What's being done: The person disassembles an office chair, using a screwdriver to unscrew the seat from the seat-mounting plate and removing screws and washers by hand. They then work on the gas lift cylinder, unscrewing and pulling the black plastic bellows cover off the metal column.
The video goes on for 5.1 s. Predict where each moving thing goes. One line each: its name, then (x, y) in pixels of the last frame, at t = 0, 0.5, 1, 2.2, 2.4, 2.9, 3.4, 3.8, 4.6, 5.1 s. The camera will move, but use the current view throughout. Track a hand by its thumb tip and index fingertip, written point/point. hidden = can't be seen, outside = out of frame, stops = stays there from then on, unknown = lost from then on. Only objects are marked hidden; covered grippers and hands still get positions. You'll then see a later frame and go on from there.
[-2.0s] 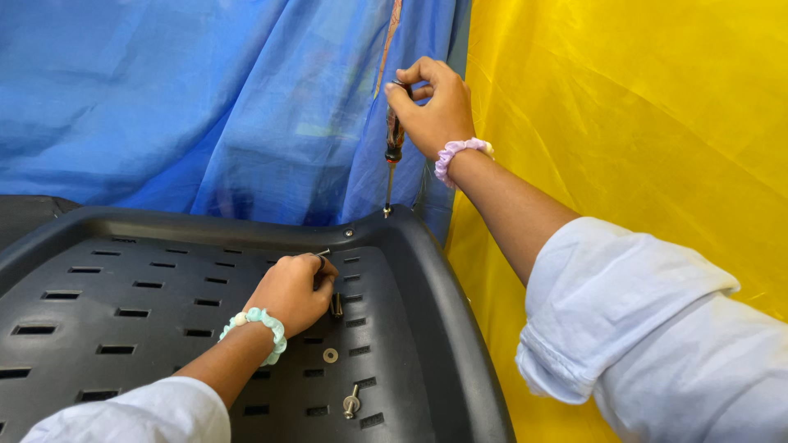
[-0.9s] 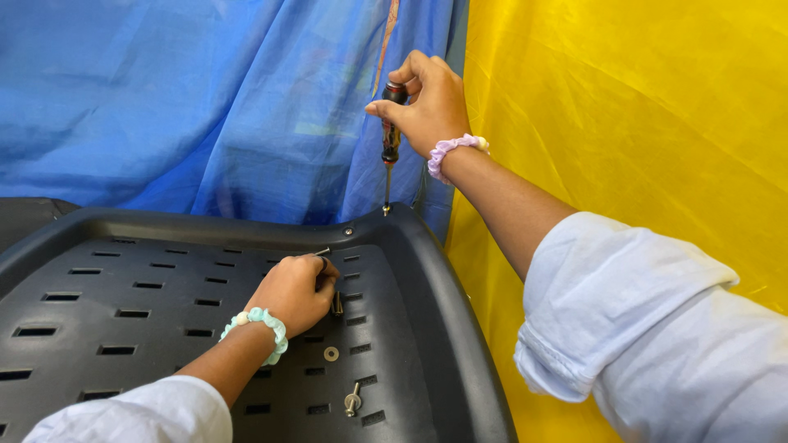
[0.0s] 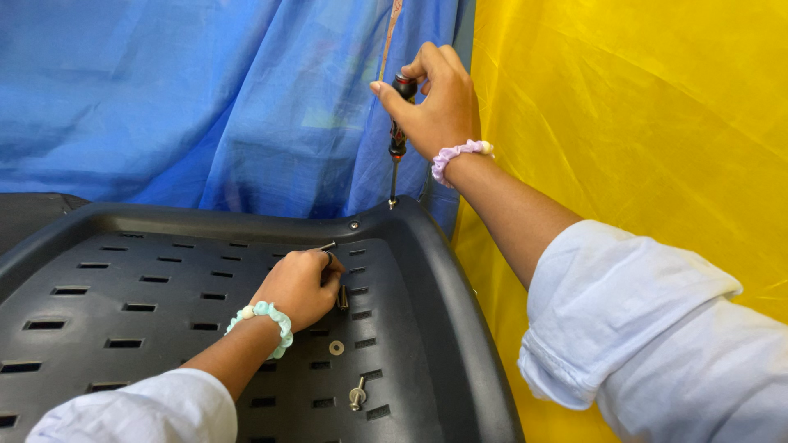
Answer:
right hand: (380, 90)/(414, 84) (393, 89)/(407, 78) (380, 77)/(391, 72) (389, 77)/(403, 75) (390, 79)/(401, 80) (387, 78)/(407, 82) (383, 78)/(405, 81) (380, 79)/(406, 81) (375, 84)/(409, 85) (396, 76)/(409, 76)

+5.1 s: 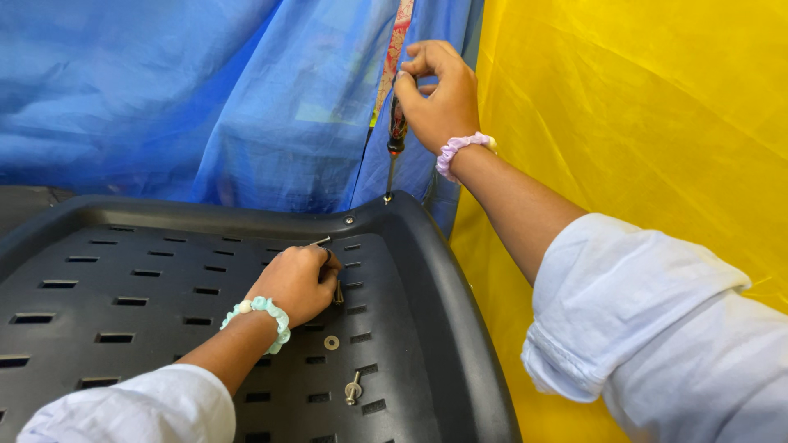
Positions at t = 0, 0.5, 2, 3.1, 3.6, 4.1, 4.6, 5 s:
right hand: (399, 74)/(411, 74) (393, 74)/(399, 72) (396, 77)/(415, 77) (395, 69)/(409, 71) (393, 72)/(411, 79) (394, 73)/(418, 75) (388, 79)/(413, 77) (382, 76)/(409, 78)

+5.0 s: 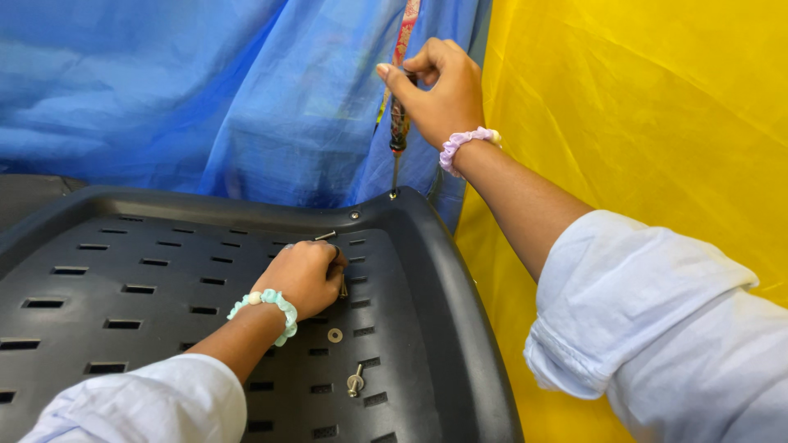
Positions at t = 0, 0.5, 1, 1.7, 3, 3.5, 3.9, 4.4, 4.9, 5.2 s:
right hand: (388, 74)/(415, 76) (393, 74)/(410, 69) (398, 81)/(427, 78) (404, 68)/(415, 72) (408, 68)/(416, 80) (403, 72)/(423, 83) (408, 78)/(414, 71) (400, 84)/(421, 82) (403, 75)/(429, 91) (410, 72)/(425, 83)

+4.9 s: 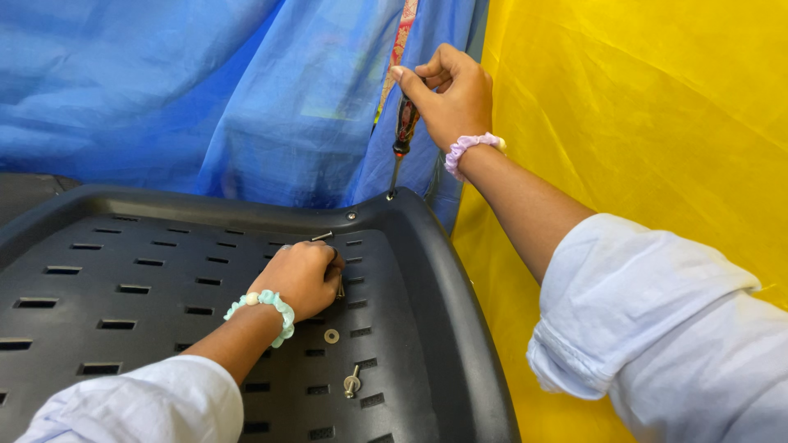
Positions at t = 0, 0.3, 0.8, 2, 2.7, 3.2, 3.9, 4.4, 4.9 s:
left hand: (331, 274)/(335, 270) (332, 271)/(336, 269) (331, 272)/(335, 272) (331, 270)/(335, 270) (333, 271)/(337, 270) (333, 272)/(337, 269) (333, 270)/(337, 269) (333, 270)/(337, 269) (336, 270)/(338, 251)
right hand: (400, 73)/(426, 90) (407, 70)/(423, 82) (399, 79)/(426, 85) (406, 77)/(431, 85) (411, 71)/(417, 75) (408, 73)/(411, 70) (405, 76)/(417, 81) (391, 82)/(416, 81) (384, 86)/(415, 82)

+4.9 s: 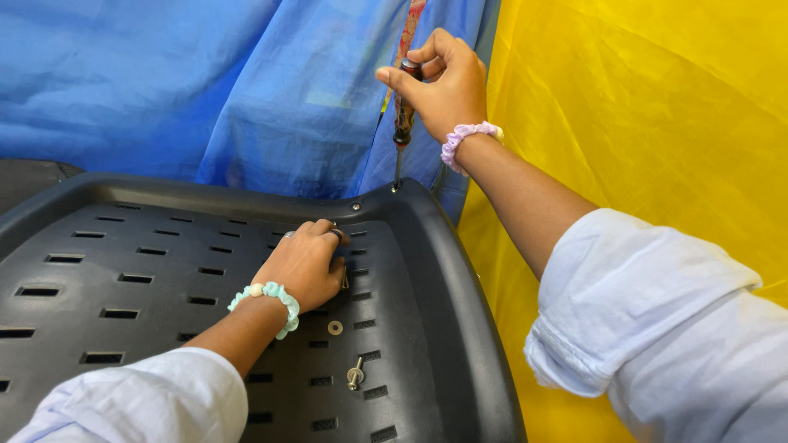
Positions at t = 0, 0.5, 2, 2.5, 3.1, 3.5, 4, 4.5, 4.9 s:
screwdriver with patterned handle: (403, 122) (403, 122) (405, 125) (414, 129) (419, 128) (428, 176) (426, 295) (449, 303) (480, 307)
small silver screw: (394, 188) (393, 187) (397, 185) (402, 187) (397, 187) (413, 181) stops
long silver screw: hidden hidden hidden hidden hidden (348, 275) (367, 270) (385, 265) (418, 257)
left hand: (338, 262)/(341, 243) (338, 262)/(341, 239) (350, 273)/(342, 268) (353, 278)/(343, 271) (350, 274)/(340, 262) (292, 217)/(290, 210) (309, 228)/(310, 221) (341, 231)/(343, 227) (368, 228)/(370, 221)
right hand: (388, 74)/(420, 70) (386, 69)/(419, 70) (403, 72)/(419, 75) (409, 82)/(426, 76) (417, 80)/(442, 79) (425, 84)/(410, 77) (352, 275)/(373, 265) (387, 271)/(387, 276) (421, 260)/(410, 250)

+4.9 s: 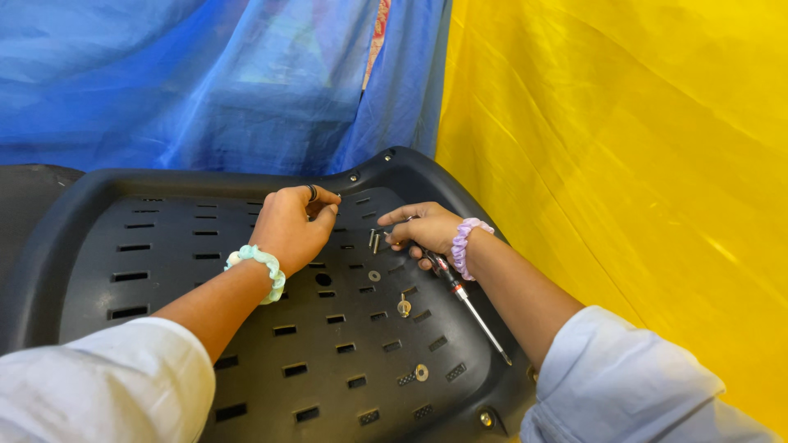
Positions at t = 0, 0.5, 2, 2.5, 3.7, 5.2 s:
screwdriver with patterned handle: (454, 284) (448, 326) (411, 370) (419, 391) (266, 341) (303, 336)
long silver screw: (388, 236) hidden (294, 342) hidden hidden (347, 334)
flat metal washer: (421, 372) (421, 372) hidden hidden hidden (364, 369)
left hand: (333, 207)/(336, 199) (349, 250)/(347, 240) (278, 319)/(257, 329) (190, 376)/(206, 358) (320, 329)/(303, 336) (349, 343)/(347, 338)
right hand: (392, 239)/(382, 228) (363, 278)/(363, 278) (289, 305)/(322, 330) (296, 305)/(330, 316) (434, 328)/(437, 312) (367, 312)/(353, 307)

